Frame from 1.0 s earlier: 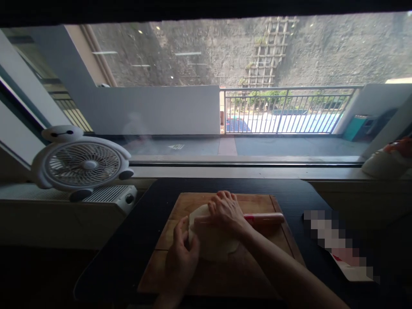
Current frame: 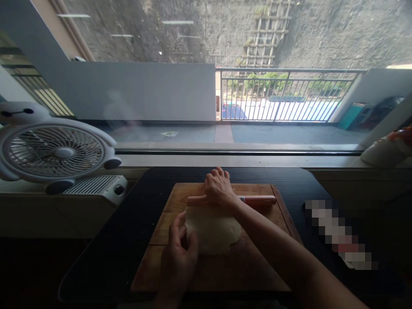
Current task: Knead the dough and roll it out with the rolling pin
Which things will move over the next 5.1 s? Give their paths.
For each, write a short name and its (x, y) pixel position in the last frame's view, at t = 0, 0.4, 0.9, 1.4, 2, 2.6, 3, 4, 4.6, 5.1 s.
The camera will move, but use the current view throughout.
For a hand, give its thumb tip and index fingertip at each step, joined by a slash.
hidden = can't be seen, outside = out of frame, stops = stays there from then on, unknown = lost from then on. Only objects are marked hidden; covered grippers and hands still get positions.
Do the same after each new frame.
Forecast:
wooden rolling pin with red label: (232, 201) (231, 205) (231, 203) (243, 217) (242, 219) (243, 213) (242, 210) (238, 200) (240, 204) (237, 198)
left hand: (196, 230)/(184, 214) (197, 231)/(185, 214) (191, 238)/(186, 221) (218, 195)/(217, 187) (224, 217)/(222, 200) (226, 210)/(223, 193) (224, 204)/(220, 190) (220, 183)/(215, 174) (220, 196)/(217, 184) (218, 183)/(215, 175)
right hand: (206, 181)/(206, 182) (202, 192)/(202, 189) (207, 190)/(208, 191) (243, 224)/(244, 221) (244, 212)/(245, 216) (247, 210)/(245, 203) (247, 208)/(245, 196) (244, 190)/(245, 185) (246, 201)/(245, 192) (241, 187)/(243, 183)

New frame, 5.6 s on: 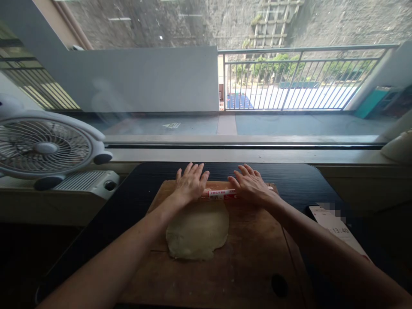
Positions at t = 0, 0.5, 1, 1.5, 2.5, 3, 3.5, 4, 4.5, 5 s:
flat round of pale dough: (198, 227) (198, 227) (198, 227) (200, 228) (194, 243) (194, 243) (194, 243) (194, 243) (189, 249) (195, 258)
wooden rolling pin with red label: (229, 193) (230, 192) (231, 189) (246, 195) (224, 204) (225, 207) (224, 206) (222, 205) (230, 221) (236, 221)
left hand: (208, 174)/(203, 166) (207, 172)/(204, 164) (200, 163)/(197, 160) (192, 199)/(186, 200) (203, 184)/(199, 175) (202, 186)/(197, 176) (200, 187)/(196, 179) (195, 189)/(194, 182) (164, 221)/(166, 223) (177, 231)/(174, 226)
right hand: (231, 180)/(234, 177) (229, 181)/(232, 176) (228, 172)/(231, 173) (251, 189)/(253, 194) (229, 190)/(231, 192) (226, 195)/(229, 195) (222, 195)/(226, 190) (218, 198)/(222, 192) (214, 203)/(218, 210) (193, 194)/(199, 194)

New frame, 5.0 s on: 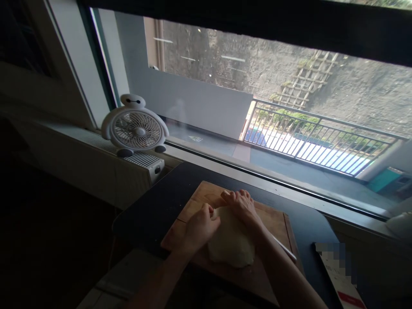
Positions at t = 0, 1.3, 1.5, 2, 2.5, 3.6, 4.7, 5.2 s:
flat round of pale dough: (230, 239) (222, 220) (222, 217) (220, 217) (221, 218) (223, 219) (219, 211) hidden
wooden rolling pin with red label: (259, 227) (257, 231) (254, 218) (254, 221) (256, 228) (257, 225) hidden (247, 227)
left hand: (217, 217)/(213, 213) (210, 218)/(203, 200) (210, 219)/(204, 201) (210, 220)/(206, 202) (209, 221)/(206, 203) (209, 221)/(207, 203) (206, 220)/(203, 206) unknown
right hand: (232, 195)/(231, 198) (224, 201)/(222, 202) (228, 186)/(226, 185) (225, 191)/(225, 188) (221, 194)/(221, 192) (220, 194)/(220, 191) (215, 194)/(215, 190) (213, 191)/(214, 188)

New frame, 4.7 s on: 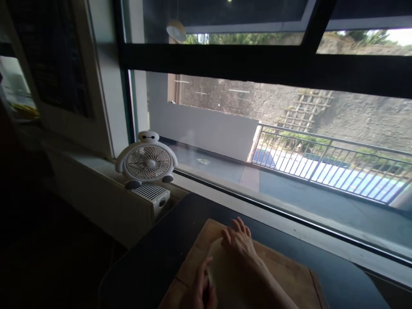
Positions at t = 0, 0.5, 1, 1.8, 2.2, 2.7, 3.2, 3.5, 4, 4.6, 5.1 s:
flat round of pale dough: (228, 270) hidden hidden (231, 277) (232, 276) (233, 273) (236, 268) (235, 276) (233, 280) stops
wooden rolling pin with red label: hidden (265, 297) (263, 278) (259, 273) (259, 270) (273, 275) (289, 280) (286, 304) (272, 278) (271, 271) (263, 279)
right hand: (223, 239)/(223, 233) (220, 237)/(222, 230) (222, 232)/(226, 229) (219, 229)/(224, 227) (219, 228)/(224, 226) (228, 219)/(231, 221) (259, 257)/(258, 252) (243, 256)/(245, 258) (231, 241)/(232, 238) (234, 228)/(237, 228) (226, 237)/(227, 229)

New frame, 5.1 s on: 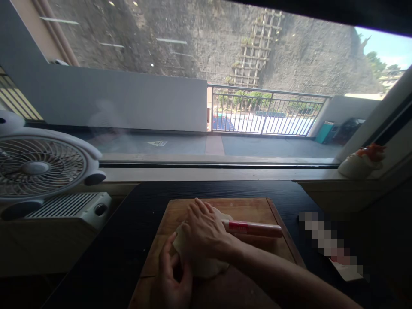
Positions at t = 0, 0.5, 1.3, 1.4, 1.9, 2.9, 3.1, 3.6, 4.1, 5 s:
flat round of pale dough: (203, 244) (201, 245) (203, 249) (203, 249) (203, 249) (203, 249) (203, 249) (206, 243) (211, 251) (209, 256)
wooden rolling pin with red label: (232, 227) (229, 219) (213, 211) (214, 213) (217, 213) (229, 209) (228, 220) (235, 211) (250, 232) (238, 229)
left hand: (191, 253)/(174, 233) (185, 260)/(165, 241) (182, 264)/(166, 244) (184, 265)/(168, 244) (184, 265)/(170, 244) (184, 264)/(172, 244) (183, 263)/(171, 243) (186, 225)/(174, 211) (187, 254)/(176, 233) (188, 258)/(177, 239)
right hand: (188, 212)/(191, 203) (183, 218)/(185, 216) (174, 222)/(175, 214) (176, 228)/(175, 222) (178, 214)/(181, 202) (204, 198)/(208, 198) (204, 205)/(206, 200) (227, 198)/(227, 204) (224, 214)/(223, 214) (200, 216)/(202, 213)

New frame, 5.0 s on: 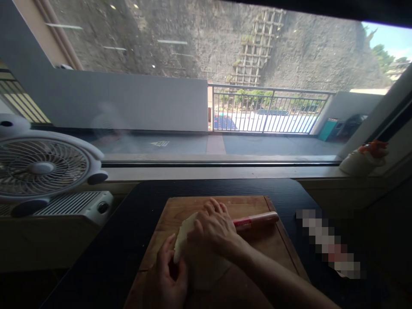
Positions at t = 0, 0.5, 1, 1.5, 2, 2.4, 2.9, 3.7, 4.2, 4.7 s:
flat round of pale dough: (205, 251) (205, 247) (205, 247) (204, 252) (206, 249) (216, 231) (210, 242) (216, 239) (199, 256) (198, 255)
wooden rolling pin with red label: (234, 226) (234, 215) (232, 209) (231, 214) (233, 215) (254, 212) (242, 224) (243, 218) (249, 224) (243, 224)
left hand: (185, 254)/(174, 235) (185, 255)/(174, 235) (184, 254)/(173, 236) (184, 254)/(174, 235) (185, 231)/(176, 217) (198, 224)/(186, 209) (190, 242)/(181, 226) (206, 242)/(193, 217) (183, 231)/(175, 212) (180, 235)/(173, 214)
right hand: (196, 214)/(199, 210) (195, 199)/(200, 195) (194, 195)/(201, 192) (189, 201)/(195, 196) (212, 210)/(213, 210) (242, 214)/(238, 210) (205, 213)/(206, 207) (213, 201)/(218, 208) (209, 211)/(213, 213) (207, 227)/(208, 214)

